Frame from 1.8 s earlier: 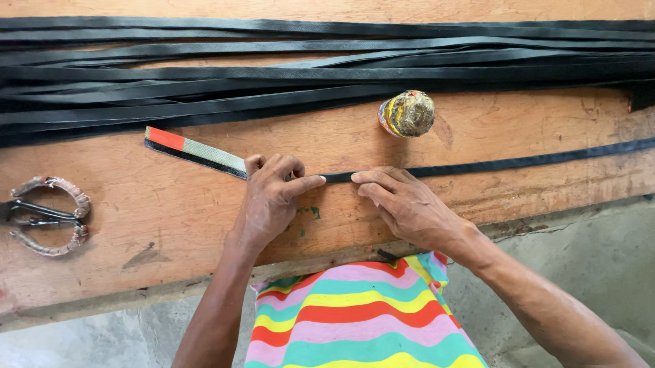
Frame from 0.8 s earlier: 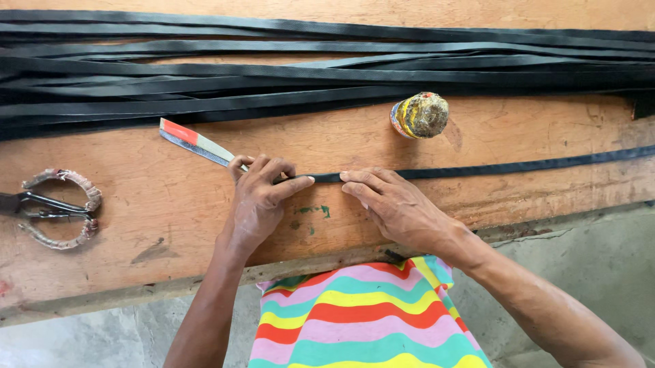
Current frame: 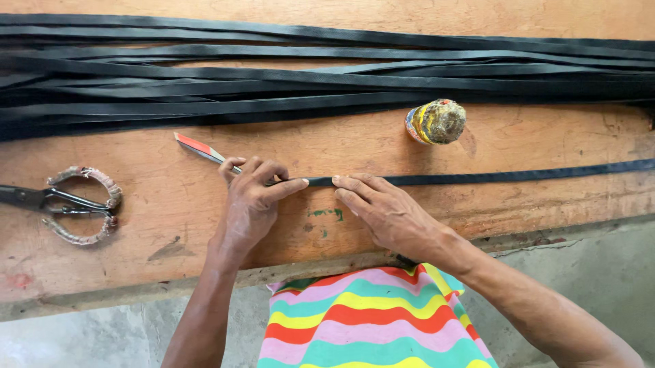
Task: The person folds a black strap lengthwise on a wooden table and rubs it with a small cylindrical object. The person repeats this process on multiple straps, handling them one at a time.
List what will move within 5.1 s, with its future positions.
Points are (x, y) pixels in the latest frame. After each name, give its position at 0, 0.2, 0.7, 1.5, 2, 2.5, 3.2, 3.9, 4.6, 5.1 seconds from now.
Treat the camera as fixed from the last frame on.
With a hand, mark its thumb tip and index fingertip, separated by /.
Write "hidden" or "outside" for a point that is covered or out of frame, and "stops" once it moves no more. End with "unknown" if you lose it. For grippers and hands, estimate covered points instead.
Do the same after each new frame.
black strap: (420, 180) (417, 181) (413, 181) (414, 181) (489, 174) (485, 174) (483, 172) (473, 174) (465, 175) (464, 174)
left hand: (274, 192)/(305, 184) (273, 193)/(303, 184) (268, 193)/(293, 182) (271, 194)/(293, 185) (364, 189)/(395, 176) (346, 190)/(377, 183) (329, 186)/(361, 181) (322, 192)/(353, 183) (304, 191)/(333, 184) (305, 193)/(332, 183)
right hand: (367, 218)/(339, 193) (358, 215)/(335, 191) (333, 217)/(320, 199) (337, 208)/(306, 181) (420, 197)/(410, 175) (418, 201)/(407, 177) (408, 210)/(392, 191) (386, 212)/(370, 184) (382, 208)/(365, 190) (374, 214)/(342, 183)

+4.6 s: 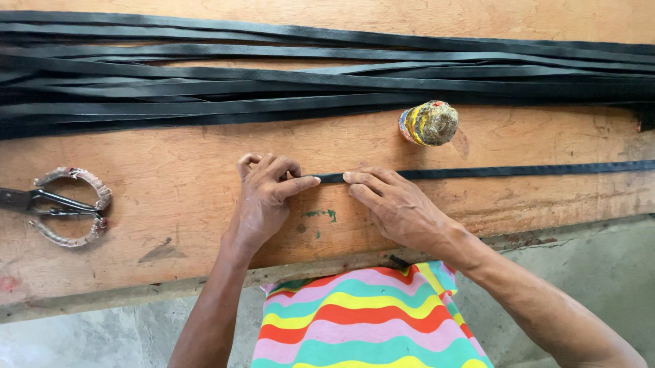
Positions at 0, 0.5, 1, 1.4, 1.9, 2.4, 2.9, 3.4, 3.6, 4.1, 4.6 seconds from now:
black strap: (450, 173) (449, 172) (445, 173) (442, 174) (442, 174) (439, 171) (443, 171) (444, 170) (444, 166) (477, 174) (475, 179)
small cylindrical tool with yellow wrapping: (429, 124) (429, 124) (429, 124) (429, 124) (429, 124) (429, 124) (429, 124) (429, 124) (429, 124) (377, 164) (303, 175)
left hand: (289, 189)/(318, 181) (290, 190)/(317, 181) (271, 193)/(302, 180) (267, 196)/(301, 182) (252, 195)/(277, 183) (265, 185)/(273, 178) (282, 175)/(281, 168) (269, 168)/(276, 160) (291, 206)/(299, 183) (405, 233)/(401, 210) (409, 234)/(409, 204)
right hand: (369, 206)/(351, 187) (360, 212)/(328, 180) (347, 205)/(326, 180) (340, 212)/(316, 183) (331, 210)/(309, 186) (323, 207)/(292, 176) (328, 207)/(295, 176) (340, 206)/(326, 183) (406, 164)/(451, 132) (366, 192)/(371, 140) (293, 186)/(292, 149)

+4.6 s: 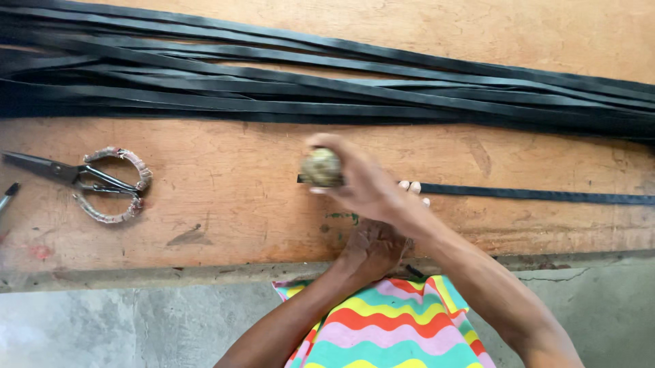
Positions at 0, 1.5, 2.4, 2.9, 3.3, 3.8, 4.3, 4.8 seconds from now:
black strap: (481, 191) (469, 191) (486, 195) (470, 194) (470, 194) (459, 182) (418, 182) (415, 188)
small cylindrical tool with yellow wrapping: (321, 169) (549, 190) (358, 184) (557, 201) (372, 189) (543, 201) (445, 194) (483, 199)
left hand: (412, 239)/(415, 210) (295, 179)/(290, 172) (272, 175)/(271, 167) (232, 170)/(235, 160) (339, 173)/(340, 164) (336, 172)/(319, 177) (359, 181)/(353, 171) (286, 174)/(288, 150)
right hand: (313, 177)/(314, 142) (508, 185)/(559, 169) (348, 201)/(366, 162) (522, 198)/(572, 187) (364, 206)/(389, 165) (508, 200)/(566, 184) (424, 203)/(457, 175) (453, 205)/(490, 181)

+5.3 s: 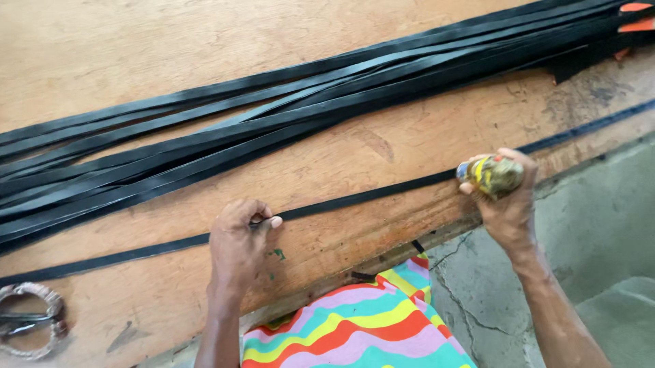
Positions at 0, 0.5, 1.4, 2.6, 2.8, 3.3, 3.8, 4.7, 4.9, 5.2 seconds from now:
black strap: (327, 205) (364, 188) (336, 193) (322, 203) (269, 221) (227, 231) (197, 243) (201, 240) (193, 240) (196, 237)
small cylindrical tool with yellow wrapping: (491, 175) (309, 212) (280, 226) (510, 168) (456, 183) (464, 181) (359, 209) (520, 144) (502, 138) (502, 138)
left hand: (278, 220)/(267, 217) (265, 217)/(256, 199) (250, 222)/(248, 207) (307, 210)/(305, 207) (258, 220)/(253, 214) (301, 219)/(295, 215) (287, 223)/(276, 207) (296, 228)/(290, 225) (294, 227)/(287, 222) (298, 232)/(292, 227)
right hand: (459, 187)/(498, 154) (305, 228)/(312, 185) (292, 238)/(285, 199) (457, 179)/(498, 148) (407, 193)/(442, 161) (416, 192)/(451, 161) (331, 222)/(351, 182) (446, 158)/(520, 118) (488, 171)/(528, 161) (413, 204)/(411, 186)

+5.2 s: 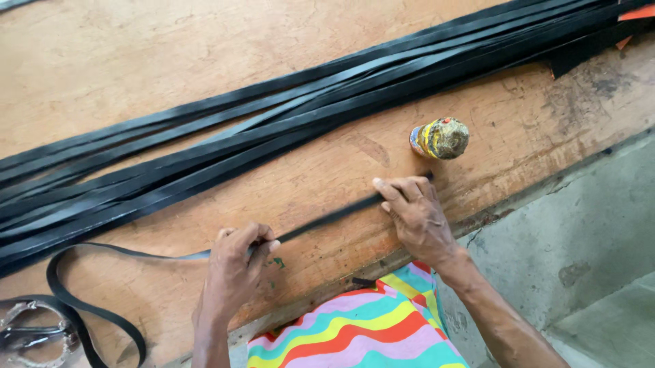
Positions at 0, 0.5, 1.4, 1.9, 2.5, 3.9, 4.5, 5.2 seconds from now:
black strap: (169, 257) (212, 265) hidden hidden hidden hidden hidden hidden
small cylindrical tool with yellow wrapping: (440, 139) (440, 139) (440, 139) (440, 139) (440, 139) (440, 139) (409, 124) (309, 140)
black strap with pale underside and orange tips: hidden outside outside outside outside (135, 234) (108, 230) (134, 228)
left hand: (273, 244)/(267, 239) (121, 250)/(92, 229) (63, 162)/(34, 131) outside (210, 143)/(205, 118) outside (319, 194)/(314, 173) (327, 196)/(324, 173)
right hand: (387, 206)/(382, 188) (496, 206)/(477, 200) (555, 23)/(554, 27) outside outside (291, 223)/(293, 202) (386, 143)/(431, 89) (353, 164)/(357, 115)

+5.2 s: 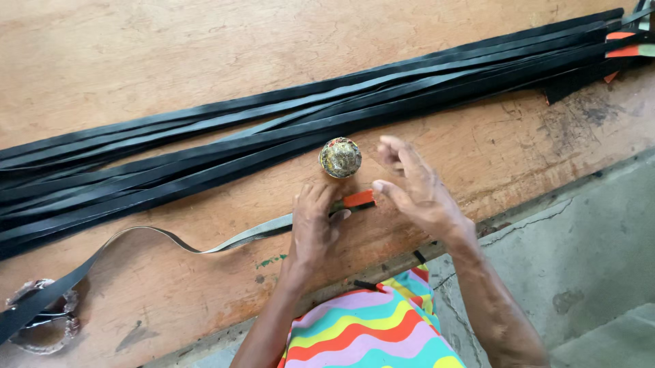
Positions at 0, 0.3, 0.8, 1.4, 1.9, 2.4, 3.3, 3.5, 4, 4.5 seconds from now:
black strap with pale underside and orange tips: (164, 233) (171, 236) (177, 221) (183, 221) (184, 220) (184, 220) (178, 209) (179, 210) (177, 212) (173, 209)
left hand: (345, 214)/(345, 192) (345, 217)/(353, 198) (337, 226)/(363, 203) (333, 231)/(359, 209) (332, 231)/(360, 210) (332, 232)/(359, 210) (311, 223)/(339, 214) (310, 226)/(338, 215) (310, 225)/(336, 216) (299, 227)/(323, 220)
right hand: (374, 185)/(381, 140) (374, 201)/(367, 189) (372, 197)/(369, 192) (370, 203)/(364, 198) (369, 204)/(365, 197) (369, 203)/(365, 197) (383, 217)/(366, 204) (383, 217)/(365, 204) (374, 225)/(359, 207) (374, 256)/(348, 226)

